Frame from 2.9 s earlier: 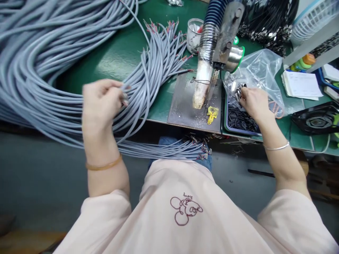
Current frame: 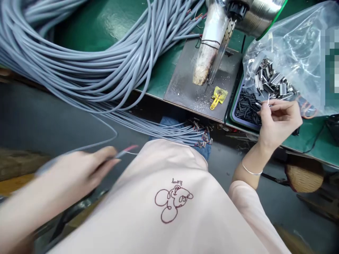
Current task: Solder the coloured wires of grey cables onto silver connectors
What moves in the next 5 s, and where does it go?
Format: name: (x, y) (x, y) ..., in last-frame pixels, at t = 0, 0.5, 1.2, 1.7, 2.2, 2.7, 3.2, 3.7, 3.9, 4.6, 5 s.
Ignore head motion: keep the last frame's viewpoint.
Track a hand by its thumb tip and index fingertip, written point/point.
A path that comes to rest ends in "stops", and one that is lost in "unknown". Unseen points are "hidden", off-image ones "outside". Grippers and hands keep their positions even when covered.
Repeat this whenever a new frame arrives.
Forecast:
grey cable with coloured wire ends: (114, 157) (166, 116) (195, 109) (196, 112) (192, 111) (192, 107) (190, 105) (191, 105) (191, 105) (192, 109) (189, 109)
silver multi-pin connector: (275, 108) (253, 107) (219, 106) (211, 105) (219, 107) (208, 105) (206, 101) (208, 101) (208, 99) (208, 103) (207, 106)
left hand: (119, 165)/(111, 158) (169, 111)/(169, 113) (200, 107)/(198, 108) (203, 112)/(200, 112) (199, 112)/(193, 112) (202, 105)/(199, 111) (201, 101)/(196, 106) (202, 100)/(198, 105) (202, 100)/(198, 104) (204, 105)/(199, 107) (202, 107)/(197, 108)
right hand: (266, 103)/(270, 110) (264, 101)/(268, 101) (226, 111)/(230, 113) (218, 114)/(219, 116) (220, 115)/(222, 116) (212, 116)/(212, 117) (210, 113)/(210, 115) (210, 110)/(209, 110) (210, 109)/(209, 109) (211, 111)/(212, 112) (211, 112)/(212, 113)

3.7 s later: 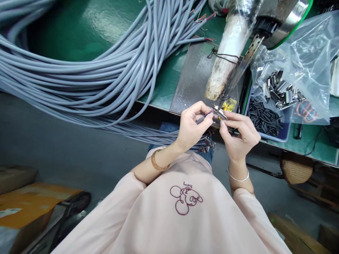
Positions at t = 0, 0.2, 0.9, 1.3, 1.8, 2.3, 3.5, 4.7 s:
silver multi-pin connector: (220, 114) (220, 112) (220, 116) (219, 120) (218, 124) (216, 119) (217, 114) (219, 113)
left hand: (214, 114)/(210, 118) (215, 114)/(210, 119) (216, 119)/(211, 121) (215, 121)/(209, 122) (215, 125)/(208, 126) (211, 121)/(205, 123) (211, 119)/(205, 121) (213, 117)/(206, 118)
right hand: (222, 122)/(222, 124) (222, 122)/(222, 123) (223, 124)/(225, 126) (224, 126)/(226, 128) (233, 127)/(237, 130) (218, 127)/(221, 131) (221, 122)/(222, 126) (222, 122)/(222, 124)

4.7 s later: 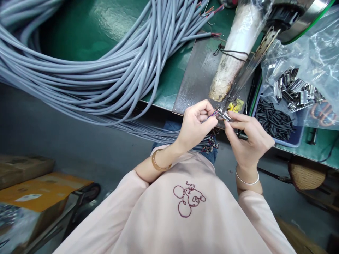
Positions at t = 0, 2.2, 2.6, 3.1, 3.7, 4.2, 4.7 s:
grey cable with coloured wire ends: (208, 118) (186, 135) (196, 135) (206, 123) stops
silver multi-pin connector: (224, 115) (204, 141) (209, 130) (219, 118) (224, 113) stops
thin solder wire: hidden (243, 145) (237, 113) hidden hidden hidden hidden
left hand: (217, 119)/(210, 120) (187, 138)/(185, 130) (199, 132)/(193, 131) (216, 121)/(208, 123) (217, 114)/(212, 118) (218, 118)/(213, 121) (218, 117)/(213, 120)
right hand: (226, 124)/(226, 127) (237, 147)/(241, 148) (210, 141)/(213, 144) (224, 128)/(226, 133) (226, 123)/(228, 127) (225, 127)/(228, 131) (226, 123)/(228, 127)

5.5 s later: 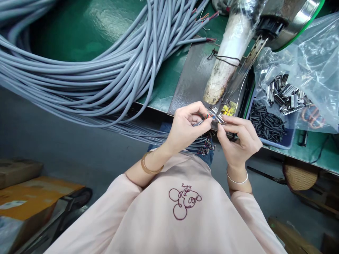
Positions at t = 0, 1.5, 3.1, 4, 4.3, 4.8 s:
grey cable with coloured wire ends: (201, 121) (204, 132) (204, 139) (205, 137) (201, 129) (199, 125)
silver multi-pin connector: (217, 116) (217, 130) (220, 136) (215, 127) (213, 120) (213, 114)
left hand: (214, 120)/(206, 121) (211, 132)/(211, 128) (207, 141)/(205, 137) (212, 137)/(208, 136) (212, 127)/(208, 128) (211, 120)/(207, 122)
right hand: (218, 125)/(220, 128) (230, 130)/(233, 129) unknown

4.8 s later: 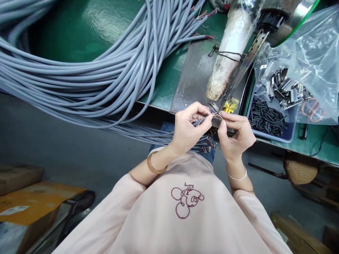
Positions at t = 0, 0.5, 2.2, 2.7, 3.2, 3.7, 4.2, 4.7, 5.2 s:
grey cable with coloured wire ends: (201, 121) (201, 119) (207, 134) (190, 133) (184, 136) (206, 131) (206, 132) (205, 129) (204, 124)
silver multi-pin connector: (216, 110) (217, 108) (218, 134) (203, 131) (196, 138) (217, 135) (217, 133) (216, 129) (215, 120)
left hand: (213, 116)/(210, 118) (214, 113)/(211, 116) (212, 135)/(209, 133) (197, 134)/(197, 131) (192, 136)/(188, 133) (216, 136)/(214, 134) (216, 134)/(215, 133) (216, 128)/(209, 127) (215, 124)/(204, 123)

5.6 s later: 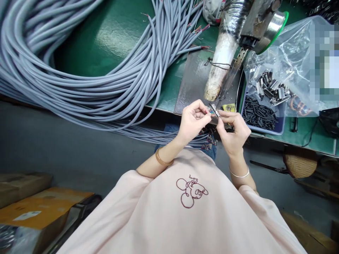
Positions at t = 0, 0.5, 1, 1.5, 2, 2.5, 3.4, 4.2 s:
grey cable with coloured wire ends: (206, 116) (206, 114) (206, 114) (206, 115) (206, 116) (205, 116) (209, 127) (208, 127)
silver multi-pin connector: (215, 110) (216, 108) (216, 110) (215, 109) (216, 108) (216, 108) (220, 127) (215, 124)
left hand: (213, 115)/(207, 115) (213, 114)/(207, 113) (213, 115)/(207, 114) (214, 116)/(208, 116) (214, 115)/(209, 115) (214, 116)/(210, 115) (218, 127)/(210, 126) (211, 132)/(216, 134)
right hand: (220, 120)/(220, 124) (220, 118)/(220, 120) (219, 120)/(220, 122) (219, 118)/(220, 122) (219, 116)/(220, 120) (219, 115)/(220, 119) (217, 134)/(220, 137) (217, 121)/(223, 124)

